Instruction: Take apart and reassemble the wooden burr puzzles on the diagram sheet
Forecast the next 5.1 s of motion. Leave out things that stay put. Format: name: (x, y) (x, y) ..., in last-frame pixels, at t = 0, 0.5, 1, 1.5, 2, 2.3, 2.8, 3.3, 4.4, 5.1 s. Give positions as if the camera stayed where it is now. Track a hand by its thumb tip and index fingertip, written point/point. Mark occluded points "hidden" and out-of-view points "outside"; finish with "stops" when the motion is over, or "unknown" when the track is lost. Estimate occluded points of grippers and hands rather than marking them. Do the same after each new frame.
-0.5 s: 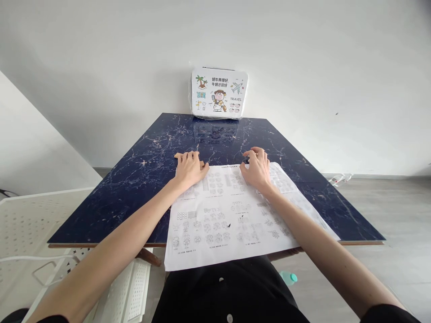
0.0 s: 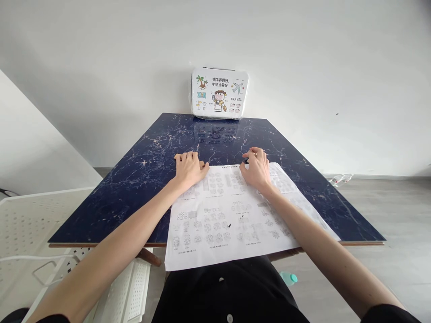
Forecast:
pale wooden bar with C-notch: hidden hidden (236, 158) (226, 170) (226, 172) (225, 172) (224, 175) (225, 167) (221, 163) (220, 163)
left hand: (207, 163)/(201, 157) (208, 163)/(200, 159) (212, 165)/(208, 158) (223, 169)/(222, 166) (223, 168)/(220, 173) (222, 168)/(218, 174) (222, 168)/(214, 177) (227, 168)/(225, 163) (229, 168)/(223, 154) (228, 170)/(224, 153)
right hand: (243, 163)/(242, 158) (243, 163)/(240, 157) (240, 158)/(234, 155) (231, 165)/(222, 160) (227, 166)/(223, 161) (226, 164)/(225, 165) (226, 166)/(227, 175) (229, 160)/(229, 168) (226, 168)/(231, 169) (224, 172)/(223, 169)

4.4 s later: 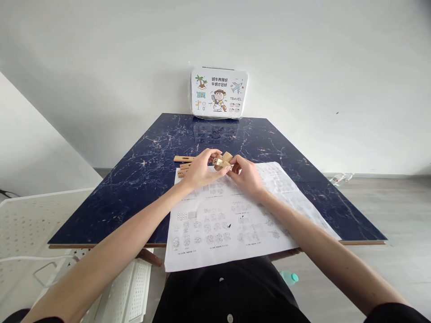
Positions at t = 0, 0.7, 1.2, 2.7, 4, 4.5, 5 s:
pale wooden bar with C-notch: (220, 162) (220, 163) (220, 165) (222, 170) (220, 178) stops
left hand: (228, 168)/(222, 154) (228, 170)/(223, 153) (231, 172)/(228, 160) (216, 151)/(219, 161) (223, 157)/(224, 162) stops
right hand: (226, 168)/(231, 169) (224, 172)/(223, 169) (222, 174)/(226, 163) (222, 181)/(222, 180) (223, 166)/(222, 168) (223, 166)/(225, 171) (223, 166)/(226, 170)

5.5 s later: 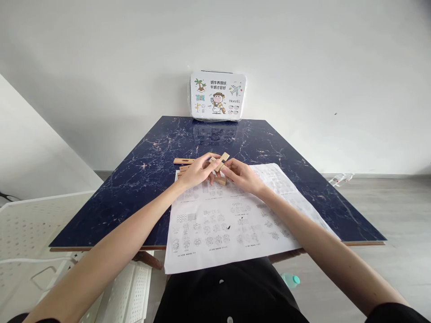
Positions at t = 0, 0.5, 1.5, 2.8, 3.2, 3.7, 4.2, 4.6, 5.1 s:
pale wooden bar with C-notch: (220, 180) (219, 181) (221, 179) (202, 171) (194, 193) (187, 195) stops
pale slotted wooden bar: (222, 161) (222, 162) (233, 165) (212, 179) (198, 184) stops
pale notched wooden bar: hidden (214, 163) (224, 159) (210, 170) (203, 174) (193, 180) stops
left hand: (222, 162)/(225, 160) (226, 168)/(227, 159) (228, 171)/(232, 167) (208, 170)/(203, 174) (194, 197)/(190, 197) (180, 199)/(174, 196) (172, 211)/(159, 217) (173, 207)/(161, 216) (169, 202)/(160, 211)
right hand: (222, 168)/(225, 173) (223, 169)/(222, 173) (234, 158)/(237, 165) (214, 183)/(217, 178) (203, 187)/(205, 185) (220, 196)/(211, 189) (241, 199)/(238, 197) (242, 199)/(239, 200) (241, 201)/(238, 202)

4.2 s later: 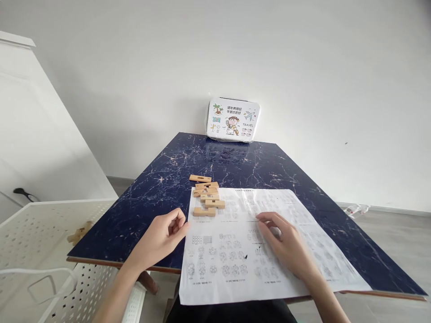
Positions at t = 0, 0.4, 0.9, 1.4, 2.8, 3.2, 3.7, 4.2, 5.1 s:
left hand: (190, 228)/(177, 233) (192, 224)/(179, 232) (188, 218)/(178, 226) (183, 216)/(176, 223) (183, 214)/(176, 222) (180, 210)/(170, 220) (180, 212)/(171, 221) (194, 202)/(190, 205) (201, 171)/(194, 179)
right hand: (260, 222)/(256, 220) (261, 223)/(256, 224) (260, 225)/(255, 226) (261, 224)/(255, 225) (261, 225)/(258, 228) (259, 225)/(255, 227) (259, 223)/(254, 228) (232, 187)/(228, 191) (229, 191)/(226, 195)

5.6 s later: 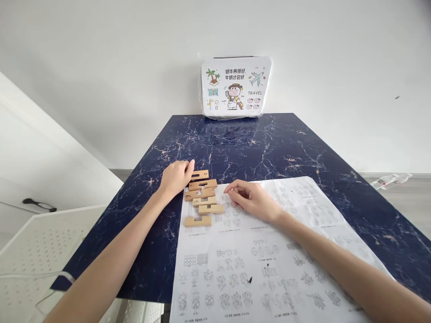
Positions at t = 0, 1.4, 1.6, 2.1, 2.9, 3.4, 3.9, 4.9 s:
tan wooden bar with oval slot: (199, 175) (224, 174) (225, 172) (225, 174) (222, 186) (223, 185) (223, 186) (229, 178)
left hand: (192, 163)/(185, 176) (199, 165)/(199, 176) (201, 166)/(196, 180) (201, 169)/(191, 183) (200, 167)/(187, 187) (198, 168)/(191, 182) (202, 178)/(195, 191) unknown
right hand: (229, 194)/(226, 196) (236, 176)/(238, 187) (238, 174)/(239, 185) (237, 175)/(240, 188) (233, 180)/(237, 193) (234, 180)/(240, 193) (234, 180)/(239, 192) (242, 173)/(246, 188)

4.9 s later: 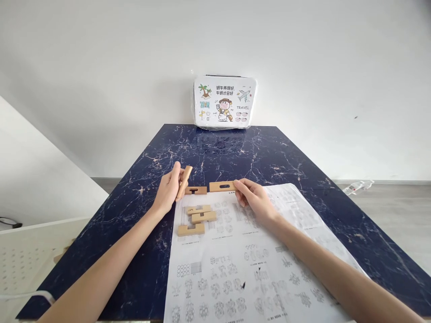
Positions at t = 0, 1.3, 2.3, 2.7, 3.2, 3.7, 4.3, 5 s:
tan wooden bar with oval slot: (223, 186) (226, 177) (222, 181) (223, 182) (222, 181) (222, 181) (219, 183) (223, 182)
right hand: (235, 181)/(239, 195) (235, 182)/(238, 188) (226, 194)/(228, 193) (226, 196)/(227, 192) (228, 197)/(222, 180) (227, 196)/(222, 180) (228, 198)/(218, 187) (225, 195)/(223, 186)

